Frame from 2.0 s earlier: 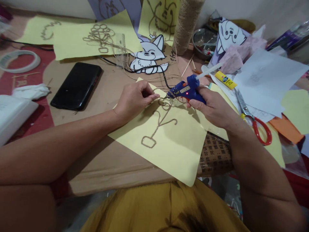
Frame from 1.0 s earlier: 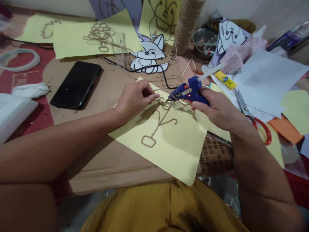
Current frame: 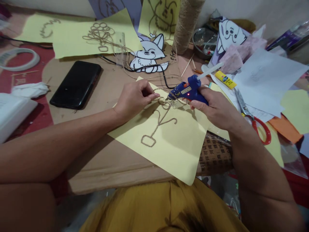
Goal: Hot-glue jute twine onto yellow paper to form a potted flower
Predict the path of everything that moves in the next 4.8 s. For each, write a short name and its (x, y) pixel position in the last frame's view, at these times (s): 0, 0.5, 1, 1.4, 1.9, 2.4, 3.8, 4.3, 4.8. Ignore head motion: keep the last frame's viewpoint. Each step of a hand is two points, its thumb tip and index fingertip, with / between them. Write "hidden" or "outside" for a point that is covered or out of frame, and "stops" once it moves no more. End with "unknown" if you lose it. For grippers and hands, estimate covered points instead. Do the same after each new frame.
blue hot glue gun: (189, 90) (189, 90) (190, 88) (190, 90) (200, 78) (215, 73) (209, 81) stops
strand of jute twine: (181, 105) (181, 105) (181, 105) (181, 105) (181, 105) (181, 105) (166, 100) stops
left hand: (157, 95)/(151, 97) (158, 95)/(151, 97) (157, 96)/(152, 97) (158, 96)/(152, 97) (158, 97)/(153, 97) (163, 101)/(158, 100) (156, 99)/(164, 98) stops
right hand: (189, 102)/(187, 97) (190, 103)/(189, 99) (190, 100)/(190, 98) (190, 102)/(191, 101) (198, 89)/(200, 93) (217, 74)/(216, 81) (171, 104)/(166, 103) (171, 104)/(166, 104) (171, 104)/(167, 100)

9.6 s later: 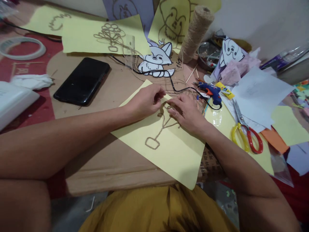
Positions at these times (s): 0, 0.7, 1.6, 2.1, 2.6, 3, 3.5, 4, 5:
scissors with red and yellow handles: (243, 126) (243, 126) (243, 126) (243, 126) (243, 126) (243, 126) (241, 127) (264, 148) (198, 122)
yellow paper with unfinished twine flower: (162, 134) (162, 134) (160, 136) (157, 137) stops
strand of jute twine: (168, 105) (188, 121) (177, 116) (179, 108) (183, 116) (181, 113) (182, 114) (183, 113) (177, 106)
left hand: (157, 103)/(163, 98) (156, 104)/(162, 99) (157, 101)/(162, 97) (167, 107)/(172, 103) (170, 102)/(170, 102) stops
right hand: (166, 110)/(166, 103) (191, 103)/(191, 103) (179, 123)/(181, 117) (183, 109)/(179, 110) (195, 90)/(193, 86) (243, 102)/(242, 99) (241, 136)/(245, 125) (254, 158)/(258, 138) (204, 130)/(199, 118)

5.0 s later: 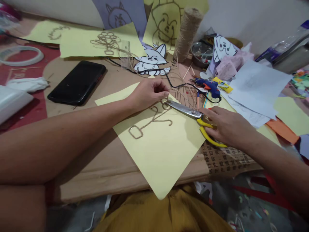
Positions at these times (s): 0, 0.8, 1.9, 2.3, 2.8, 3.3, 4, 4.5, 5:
blue hot glue gun: (209, 86) (209, 86) (209, 86) (209, 86) (209, 86) (209, 86) (209, 86) (209, 86) (225, 72)
scissors with red and yellow handles: (199, 117) (198, 118) (231, 118) (253, 118) stops
strand of jute twine: (175, 101) (176, 102) (187, 121) (185, 128) stops
left hand: (169, 95)/(167, 95) (168, 95)/(167, 95) (170, 109)/(171, 110) (169, 118)/(169, 121) (170, 120)/(169, 123) (169, 120)/(170, 122) (169, 119)/(170, 122) (169, 119)/(169, 121) (168, 120)/(167, 123)

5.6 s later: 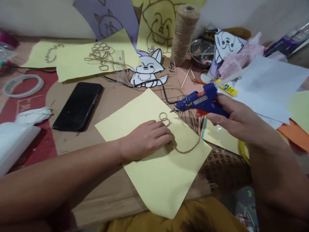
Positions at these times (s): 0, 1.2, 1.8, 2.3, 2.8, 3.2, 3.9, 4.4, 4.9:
blue hot glue gun: (201, 101) (193, 108) (192, 110) (192, 111) (193, 110) (193, 110) (194, 106) (195, 105) (206, 89)
right hand: (205, 115)/(204, 109) (195, 118)/(198, 117) (194, 119)/(195, 116) (194, 121)/(191, 114) (194, 121)/(190, 110) (195, 122)/(191, 111) (196, 116)/(200, 115) (196, 115)/(199, 114) (208, 98)/(204, 97)

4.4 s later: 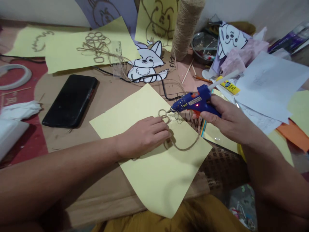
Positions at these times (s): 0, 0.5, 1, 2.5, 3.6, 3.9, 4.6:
blue hot glue gun: (196, 102) (209, 86) (219, 75) (208, 94) stops
strand of jute twine: (185, 149) (185, 149) (183, 135) (178, 124) stops
left hand: (168, 137)/(171, 137) (168, 137)/(171, 137) (162, 121)/(166, 122) (169, 111)/(159, 115) stops
right hand: (197, 113)/(200, 112) (210, 95)/(206, 94) (216, 88)/(216, 85) (208, 110)/(202, 92) stops

